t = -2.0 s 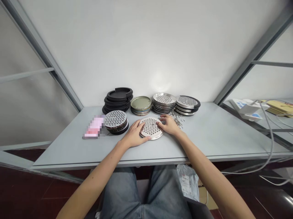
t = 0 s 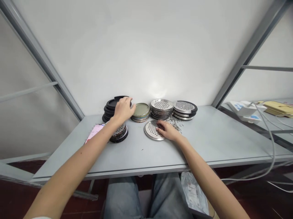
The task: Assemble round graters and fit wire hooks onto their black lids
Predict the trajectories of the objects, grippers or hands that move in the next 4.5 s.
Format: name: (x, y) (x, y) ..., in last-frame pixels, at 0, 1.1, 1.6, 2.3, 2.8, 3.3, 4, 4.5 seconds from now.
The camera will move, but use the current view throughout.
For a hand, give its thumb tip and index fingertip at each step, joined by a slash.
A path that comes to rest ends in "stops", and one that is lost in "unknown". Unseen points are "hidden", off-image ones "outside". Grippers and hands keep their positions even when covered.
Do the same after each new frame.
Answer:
round perforated steel grater: (155, 130) (155, 129) (155, 129) (155, 130) (157, 134) (162, 133) (161, 132) (157, 129)
round black plastic lid: (117, 102) (123, 101) (124, 101) (132, 101) (150, 117) (148, 130) (145, 131) (144, 137)
left hand: (135, 105)/(133, 101) (129, 103)/(130, 100) (130, 106)/(128, 102) (134, 106)/(133, 102) (139, 128)/(142, 127) (140, 141)/(144, 137) (144, 145)/(149, 141) (140, 149)/(140, 148)
right hand: (157, 128)/(155, 124) (157, 128)/(156, 125) (157, 128)/(155, 124) (157, 128)/(156, 124) (159, 129)/(157, 126) (160, 122)/(156, 121) (158, 126)/(156, 125) (160, 125)/(158, 125)

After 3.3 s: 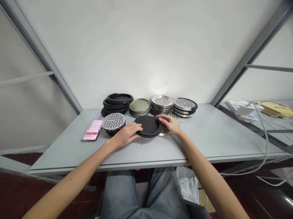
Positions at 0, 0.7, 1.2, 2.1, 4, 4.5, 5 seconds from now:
round perforated steel grater: (162, 129) (161, 128) (157, 125) (158, 126) (164, 118) (162, 121) (168, 114)
round black plastic lid: (148, 126) (144, 127) (143, 132) (143, 131) (141, 129) (143, 129) (141, 118)
left hand: (140, 136)/(144, 132) (144, 140)/(148, 136) (140, 144)/(139, 143) (144, 140)/(148, 141) (143, 132)/(146, 128) (148, 141)/(148, 127) (140, 125)/(142, 119)
right hand: (160, 118)/(157, 117) (158, 122)/(156, 121) (160, 121)/(157, 121) (158, 123)/(155, 124) (173, 111)/(175, 109) (167, 114)/(170, 112) (175, 111)/(176, 108)

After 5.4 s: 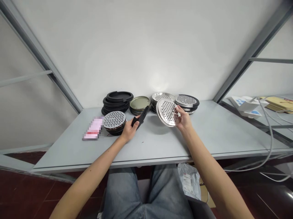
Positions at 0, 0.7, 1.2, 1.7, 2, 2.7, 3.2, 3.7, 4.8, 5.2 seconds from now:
round perforated steel grater: (168, 112) (165, 115) (161, 121) (158, 123) (156, 125) (153, 126) (151, 127) (149, 123) (149, 124) (149, 120)
round black plastic lid: (141, 117) (145, 126) (143, 126) (145, 126) (144, 127) (144, 130) (144, 131) (144, 130) (144, 131) (146, 126)
left hand: (139, 122)/(142, 117) (144, 128)/(144, 121) (145, 129)/(144, 124) (147, 129)/(145, 119) (146, 130)/(145, 116) (149, 140)/(144, 117) (149, 140)/(145, 119) (148, 133)/(142, 118) (148, 139)/(145, 121) (146, 130)/(142, 117)
right hand: (175, 108)/(176, 105) (173, 110)/(175, 106) (166, 114)/(168, 111) (165, 116)/(163, 114) (161, 118)/(161, 116) (158, 119)/(157, 117) (158, 113)/(155, 110) (163, 122)/(155, 118) (163, 125)/(155, 118) (160, 124)/(157, 116)

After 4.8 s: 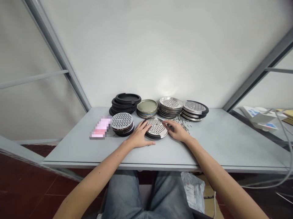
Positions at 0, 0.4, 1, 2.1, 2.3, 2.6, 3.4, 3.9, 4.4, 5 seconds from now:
round black plastic lid: (150, 134) (153, 129) (160, 128) (160, 129) (160, 131) (159, 133) (153, 129) (152, 129) (153, 128) (156, 127)
left hand: (154, 143)/(152, 124) (153, 134)/(149, 120) (152, 131)/(151, 125) (153, 134)/(150, 122) (155, 141)/(151, 120) (155, 144)/(153, 123) (153, 140)/(152, 127) (154, 141)/(152, 125) (156, 140)/(153, 125) (159, 140)/(157, 124)
right hand: (170, 130)/(162, 123) (167, 129)/(164, 120) (170, 120)/(166, 121) (167, 122)/(165, 120) (166, 123)/(165, 122) (165, 126)/(164, 127) (166, 127)/(164, 120) (179, 119)/(176, 118) (177, 123)/(175, 122) (169, 127)/(166, 126)

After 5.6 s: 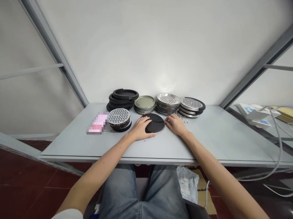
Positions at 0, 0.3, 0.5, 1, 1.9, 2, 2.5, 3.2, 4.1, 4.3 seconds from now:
small metal wire hook: hidden hidden hidden (171, 115) (145, 118) (147, 118) (147, 118) (145, 116) (147, 117) (148, 117)
small metal wire clip: hidden hidden hidden hidden hidden hidden hidden (174, 116) (164, 117) (161, 114)
left hand: (156, 135)/(153, 121) (155, 135)/(153, 121) (156, 135)/(153, 121) (153, 127)/(153, 121) (145, 118)/(147, 118) (145, 118)/(147, 118) (145, 118)/(146, 118) (145, 117)/(146, 116) (147, 118)/(148, 115) (148, 119)/(148, 114)
right hand: (165, 121)/(166, 122) (167, 120)/(167, 121) (168, 120)/(166, 119) (171, 112)/(169, 109) (171, 111)/(168, 108) (176, 112)/(174, 110) (174, 118)/(172, 117) (176, 118)/(174, 116) (165, 117)/(164, 116) (163, 115)/(161, 114)

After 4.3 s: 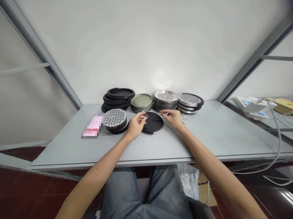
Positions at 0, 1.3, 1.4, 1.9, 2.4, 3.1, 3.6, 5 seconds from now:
small metal wire clip: (160, 113) (152, 117) (151, 118) (151, 119) (152, 120) (150, 120) (151, 120) (151, 114)
left hand: (146, 118)/(146, 113) (146, 121)/(148, 121) (146, 121)/(148, 121) (147, 121)/(149, 122) (148, 121)/(149, 122) (148, 121)/(149, 122) (148, 120)/(148, 121) (151, 118)/(154, 119)
right hand: (161, 113)/(159, 113) (152, 117)/(151, 116) (152, 118)/(150, 117) (152, 117)/(151, 117) (152, 118)/(151, 118) (152, 120)/(150, 119) (152, 119)/(150, 118) (153, 114)/(150, 115)

